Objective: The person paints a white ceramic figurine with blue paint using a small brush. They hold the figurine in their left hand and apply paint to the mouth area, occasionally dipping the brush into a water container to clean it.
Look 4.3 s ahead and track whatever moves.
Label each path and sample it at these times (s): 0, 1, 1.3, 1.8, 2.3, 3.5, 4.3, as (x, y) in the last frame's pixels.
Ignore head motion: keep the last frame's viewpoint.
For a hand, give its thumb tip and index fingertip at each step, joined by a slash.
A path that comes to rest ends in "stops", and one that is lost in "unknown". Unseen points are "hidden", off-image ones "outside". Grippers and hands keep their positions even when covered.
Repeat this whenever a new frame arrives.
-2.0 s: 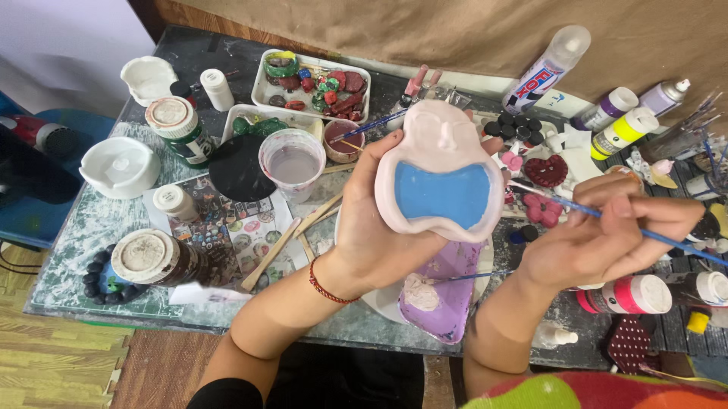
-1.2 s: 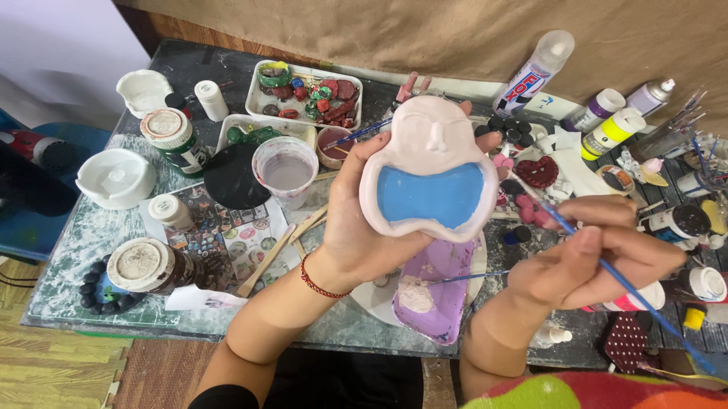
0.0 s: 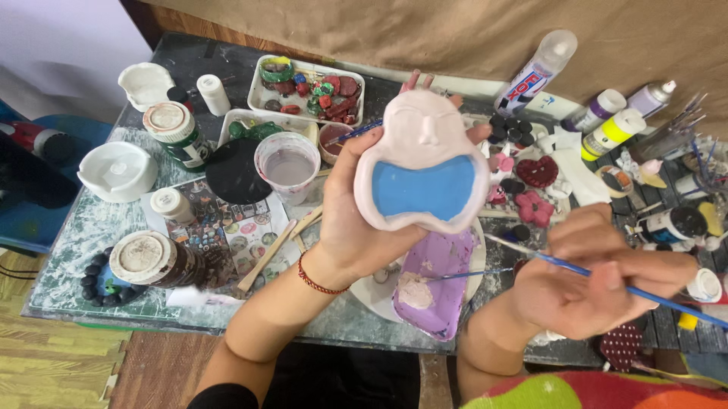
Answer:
pale pink face figurine with blue mouth: (422, 166) (349, 231) (353, 228) (356, 227) (356, 229) (366, 238) (382, 250)
thin blue-handled paintbrush: (603, 278) (489, 332) (499, 331) (499, 330) (484, 315) (470, 318) (399, 304)
left hand: (375, 126)/(453, 101) (305, 203)/(365, 181) (305, 200)/(368, 181) (315, 207)/(361, 184) (316, 209)/(362, 186) (326, 214)/(378, 196) (346, 230)/(393, 211)
right hand: (614, 260)/(616, 259) (493, 332)/(504, 333) (503, 333)/(504, 330) (472, 313)/(480, 316) (452, 289)/(457, 292) (465, 315)/(487, 315) (392, 295)/(413, 299)

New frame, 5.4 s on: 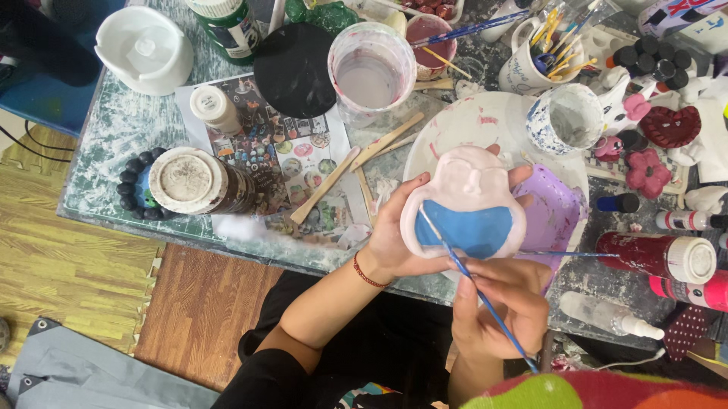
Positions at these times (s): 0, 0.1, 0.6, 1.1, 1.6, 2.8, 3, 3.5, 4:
thin blue-handled paintbrush: (478, 289) (483, 290) (487, 290) (486, 286) (482, 287) (504, 290) (492, 290) (488, 290) (479, 289)
right hand: (467, 270)/(493, 279) (472, 272)/(499, 281) (472, 270)/(500, 279) (474, 267)/(500, 281) (470, 270)/(497, 280) (497, 277)/(527, 285) (484, 274)/(514, 285) (487, 276)/(510, 289) (473, 270)/(496, 284)

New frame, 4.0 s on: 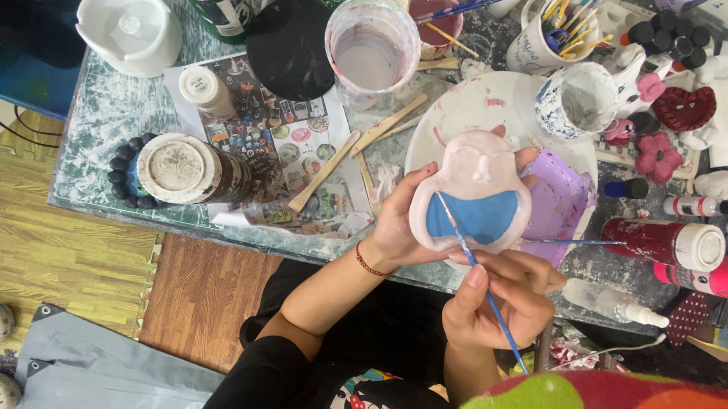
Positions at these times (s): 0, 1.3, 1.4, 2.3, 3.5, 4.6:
thin blue-handled paintbrush: (482, 283) (473, 287) (476, 289) (470, 287) (487, 288) (504, 296)
left hand: (430, 164)/(500, 141) (432, 163)/(497, 143) (434, 157)/(500, 150) (436, 162)/(489, 171) (433, 162)/(525, 142) (437, 162)/(520, 144)
right hand: (476, 263)/(501, 278) (466, 268)/(486, 276) (473, 274)/(492, 281) (471, 276)/(493, 283) (481, 269)/(500, 279) (494, 269)/(509, 275)

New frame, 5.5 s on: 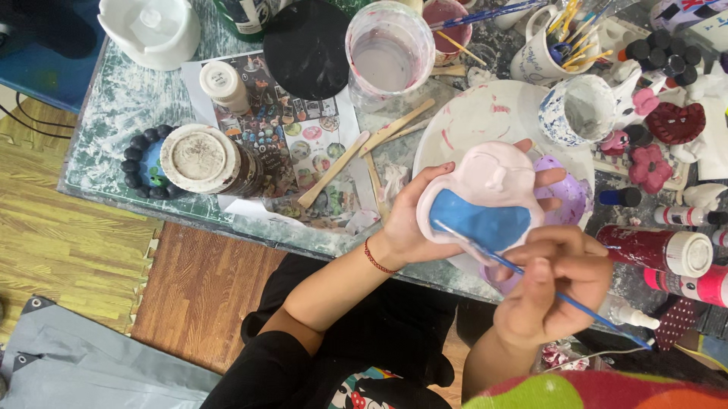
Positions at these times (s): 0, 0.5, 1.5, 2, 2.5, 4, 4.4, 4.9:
thin blue-handled paintbrush: (540, 283) (530, 285) (511, 299) (504, 296) (502, 286) (514, 281) (528, 298) (531, 293)
left hand: (451, 163)/(524, 148) (450, 165)/(521, 153) (450, 159)/(526, 143) (446, 159)/(526, 144) (452, 162)/(522, 154) (455, 163)/(513, 168) (452, 165)/(513, 165) (456, 162)/(526, 155)
right hand: (534, 257)/(547, 261) (520, 264)/(538, 263) (500, 286)/(517, 284) (500, 281)/(517, 279) (497, 275)/(513, 273) (507, 266)/(521, 263) (512, 273)/(525, 271) (522, 277)/(532, 266)

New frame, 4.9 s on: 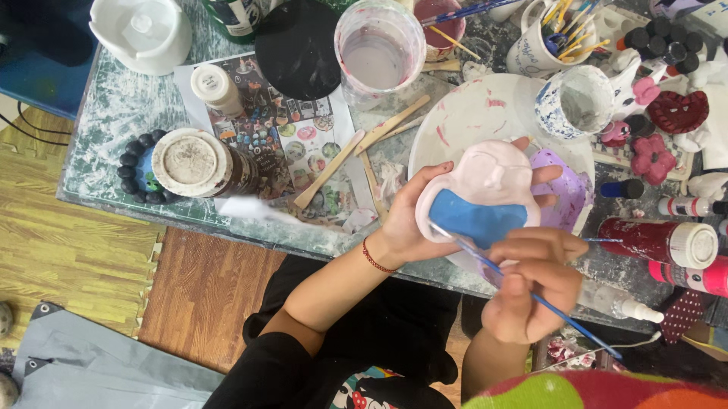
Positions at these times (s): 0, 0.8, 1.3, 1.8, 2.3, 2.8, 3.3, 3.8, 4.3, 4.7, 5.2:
pale pink face figurine with blue mouth: (481, 201) (481, 203) (482, 208) (481, 209) (482, 209) (481, 206) (478, 202) (481, 205) (478, 203) (467, 190) (459, 180)
thin blue-handled paintbrush: (527, 291) (547, 309) (584, 322) (551, 313) (555, 309) (556, 319) (554, 323) (574, 311) (574, 330) (525, 314) (589, 322)
left hand: (449, 160)/(521, 151) (444, 160)/(522, 141) (448, 165)/(526, 145) (450, 165)/(532, 141) (452, 166)/(533, 143) (451, 165)/(526, 140) (445, 162)/(519, 135) (451, 165)/(527, 141) (448, 159)/(517, 135) (429, 146)/(490, 125) (394, 129)/(480, 113)
right hand: (517, 274)/(528, 264) (540, 298)/(549, 284) (597, 312)/(581, 294) (549, 308)/(538, 285) (569, 307)/(554, 287) (583, 335)/(570, 312) (577, 332)/(565, 306) (588, 305)/(564, 289) (578, 321)/(565, 299) (550, 331)/(544, 311) (607, 331)/(609, 327)

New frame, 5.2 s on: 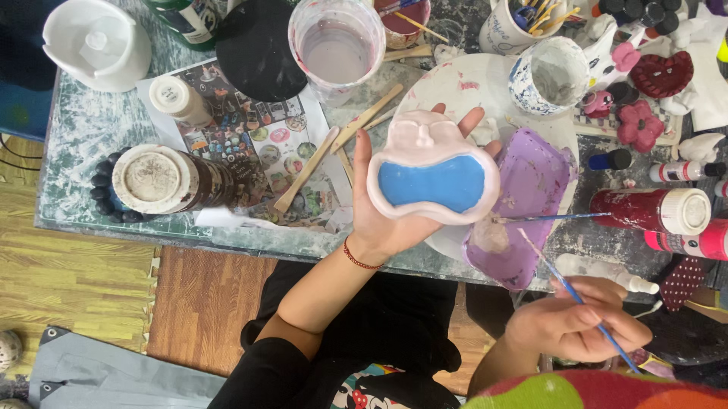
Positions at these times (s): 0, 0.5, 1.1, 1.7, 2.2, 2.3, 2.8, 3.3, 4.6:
pale pink face figurine with blue mouth: (431, 169) (428, 163) (432, 168) (432, 169) (439, 178) (443, 182) (445, 187) stops
thin blue-handled paintbrush: (580, 301) (581, 302) (571, 283) (569, 271) (582, 268) (586, 274) (518, 281) (483, 271) (495, 277)
left hand: (358, 124)/(444, 98) (352, 126)/(438, 95) (366, 127)/(449, 93) (369, 127)/(450, 93) (391, 142)/(470, 97) (396, 146)/(481, 106) (401, 152)/(485, 111) (401, 156)/(486, 113) (404, 161)/(486, 114)
right hand: (597, 310)/(602, 305) (579, 292)/(574, 281) (561, 272)/(573, 269) (554, 255)/(565, 254) (602, 265)/(590, 264) (615, 274)/(599, 272) (524, 296)/(531, 279) (483, 273)/(492, 257) (496, 275)/(481, 259)

